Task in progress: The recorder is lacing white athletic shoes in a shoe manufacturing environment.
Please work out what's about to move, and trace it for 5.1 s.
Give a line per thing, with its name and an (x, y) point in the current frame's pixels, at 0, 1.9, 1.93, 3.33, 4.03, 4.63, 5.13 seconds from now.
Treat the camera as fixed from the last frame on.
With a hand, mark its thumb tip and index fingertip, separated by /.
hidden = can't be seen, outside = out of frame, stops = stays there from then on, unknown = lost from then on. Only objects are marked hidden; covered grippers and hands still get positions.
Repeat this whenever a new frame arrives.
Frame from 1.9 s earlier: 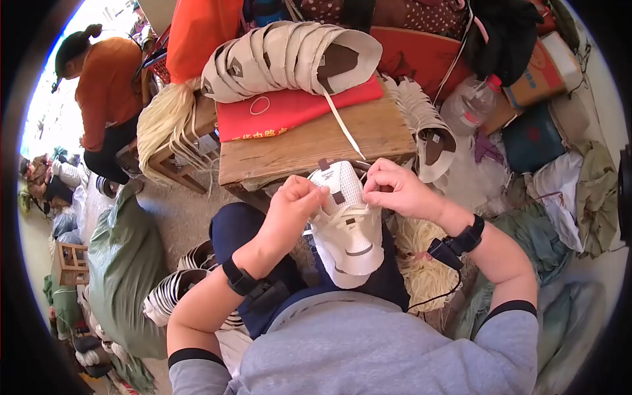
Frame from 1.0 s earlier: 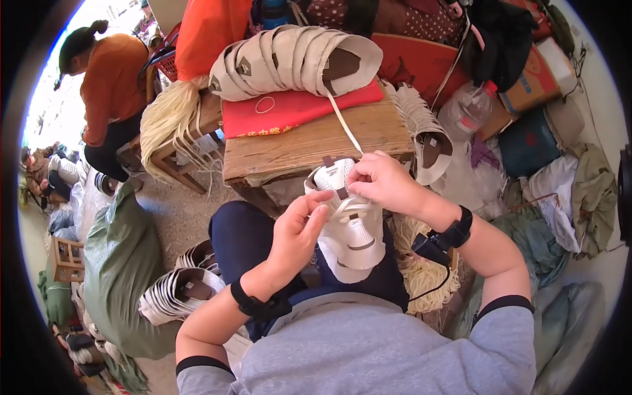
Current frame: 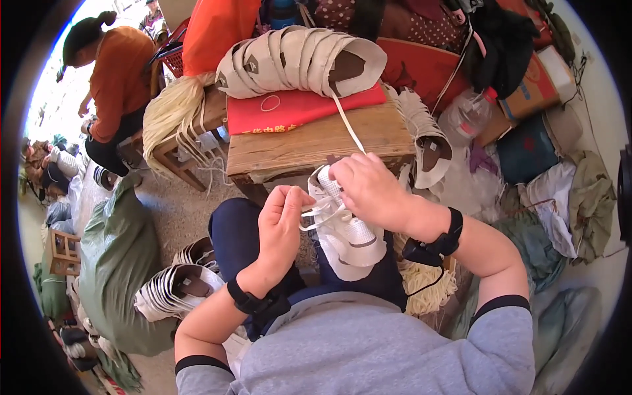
white shoelace: (322, 212) (356, 212) (356, 212) (352, 207) (388, 175) (332, 196) (314, 195)
left hand: (295, 191)/(306, 198) (338, 193)/(336, 190) (337, 193)/(336, 190) (313, 224)/(314, 222) (325, 199)/(324, 188) (279, 201)/(279, 193) (224, 194)/(223, 180)
right hand: (347, 184)/(342, 176) (368, 199)/(365, 189) (368, 198)/(367, 188) (381, 148)/(380, 145) (495, 108)/(494, 106) (371, 204)/(373, 196) (373, 189)/(379, 181)

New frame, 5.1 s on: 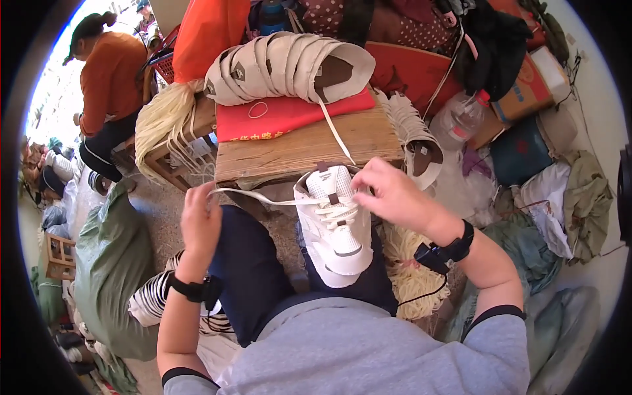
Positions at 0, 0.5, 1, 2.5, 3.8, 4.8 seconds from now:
white shoelace: (301, 202) (337, 206) (336, 205) (336, 212) (339, 208) (332, 222)
left hand: (213, 201)/(213, 187) (312, 215)/(305, 210) (291, 214)/(292, 208) (294, 208)/(300, 208) (307, 207)/(306, 195) (328, 169)/(331, 169)
right hand: (360, 196)/(365, 187) (365, 190)/(369, 183) (373, 191)/(373, 189) (370, 197)/(370, 187) (373, 202)/(368, 186) (326, 191)/(317, 194)

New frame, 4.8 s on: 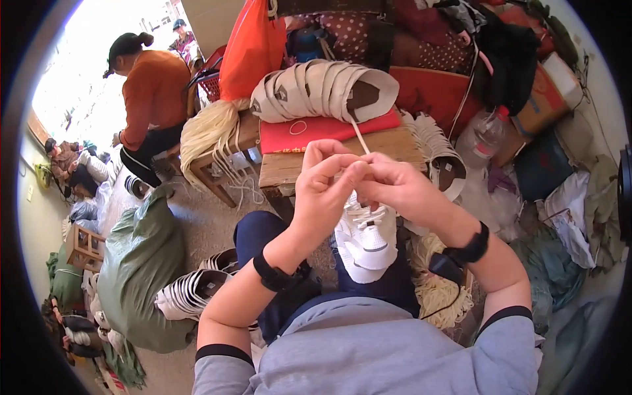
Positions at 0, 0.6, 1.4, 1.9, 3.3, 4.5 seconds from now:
white shoelace: (363, 212) (378, 211) (374, 206) (364, 211) stops
left hand: (360, 169)/(363, 170) (376, 212)/(376, 194) (342, 220)/(346, 234) (314, 197)/(321, 206) (340, 206)/(338, 202) (346, 199)/(341, 205)
right hand: (359, 185)/(351, 189) (374, 181)/(369, 188) (420, 159)/(414, 157) (402, 199)/(403, 197) (396, 200)/(392, 197) (394, 174)/(394, 172)

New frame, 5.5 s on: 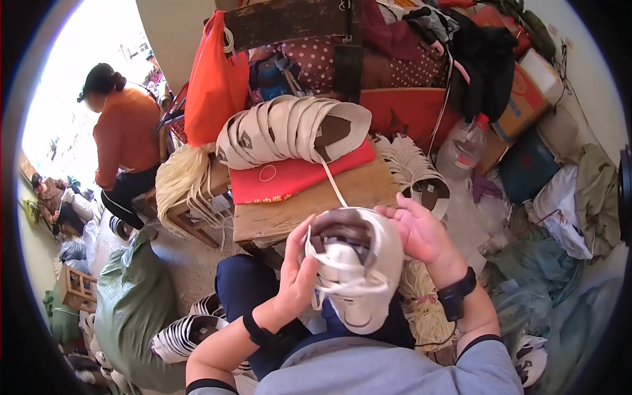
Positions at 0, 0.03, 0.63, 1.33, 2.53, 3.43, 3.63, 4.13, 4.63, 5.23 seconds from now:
white shoe upper with brown lining: (355, 267) (360, 268) (440, 184) (373, 171) (358, 125) (369, 129) (366, 129) (374, 134) (362, 128) (364, 129)
white shoelace: (344, 281) (347, 285) (405, 147) hidden hidden hidden hidden hidden hidden hidden
white lace tied to shoe stack: (334, 184) (334, 184) (334, 184) (328, 171) (328, 163) (333, 165) (333, 159) (354, 180) (359, 182) (365, 192)
left hand: (320, 255)/(317, 220) (320, 258)/(319, 217) (309, 195)/(319, 194) (319, 178)/(328, 184) (325, 201)/(318, 179) (345, 198)/(342, 175) (346, 196)/(342, 170) (327, 207)/(330, 191) (200, 320)/(201, 318) (219, 352)/(216, 358)
right hand: (391, 199)/(366, 214) (395, 194)/(362, 215) (492, 197)/(421, 158) (353, 136)/(340, 162) (325, 110)/(313, 116) (325, 157)/(342, 155) (331, 159)/(339, 161) (322, 148)/(328, 142) (322, 149)/(326, 147) (348, 173)/(347, 157)

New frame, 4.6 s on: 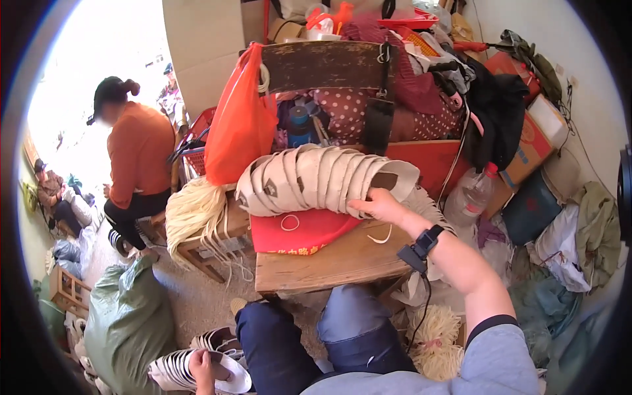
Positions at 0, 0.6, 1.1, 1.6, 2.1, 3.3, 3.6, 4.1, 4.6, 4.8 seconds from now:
white lace tied to shoe stack: (383, 237) (390, 246) (399, 228) (398, 225) (394, 230) (363, 250) stops
white shoe upper with brown lining: hidden hidden (227, 368) (226, 368) (217, 365) (328, 344) (331, 346) (337, 341) (352, 327) (374, 328)
white shoe upper with brown lining: hidden hidden hidden hidden hidden (320, 338) (323, 335) (319, 327) (298, 335) (303, 343)
left hand: (206, 352)/(206, 351) (220, 383)/(215, 387) (218, 378)/(231, 391) (232, 383)/(243, 390) (212, 379)/(221, 384) (340, 348)/(325, 317) (329, 336)/(316, 311) (323, 326)/(303, 306) (287, 317)/(272, 306) (304, 324)/(294, 310)
right hand: (350, 203)/(352, 199) (374, 229)/(373, 212) (392, 224)/(389, 220) (396, 228)/(393, 226) (395, 235)/(389, 225) (335, 309)/(315, 313) (323, 318)/(312, 325) (324, 314)/(310, 319) (357, 304)/(341, 307) (402, 274)/(382, 289)

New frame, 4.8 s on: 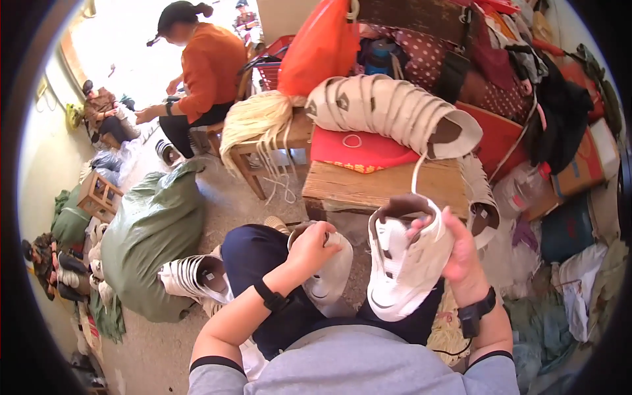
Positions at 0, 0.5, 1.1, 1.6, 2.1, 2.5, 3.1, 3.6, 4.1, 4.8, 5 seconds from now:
white shoe upper with brown lining: (407, 259) (400, 258) (393, 262) (394, 261) (394, 261) (396, 260) (395, 260) (395, 260) (395, 260) (407, 256) (407, 256)
left hand: (334, 247)/(328, 230) (382, 236)/(376, 206) (390, 236)/(378, 211) stops
right hand: (447, 209)/(426, 217) (435, 209)/(421, 213) (427, 230)/(421, 244) (443, 317)/(443, 321) (439, 321)/(441, 323) (440, 326)/(442, 325) (437, 338)/(442, 336) (440, 326)/(444, 325) (432, 324)/(436, 321) (463, 267)/(461, 270) (502, 250)/(502, 253)

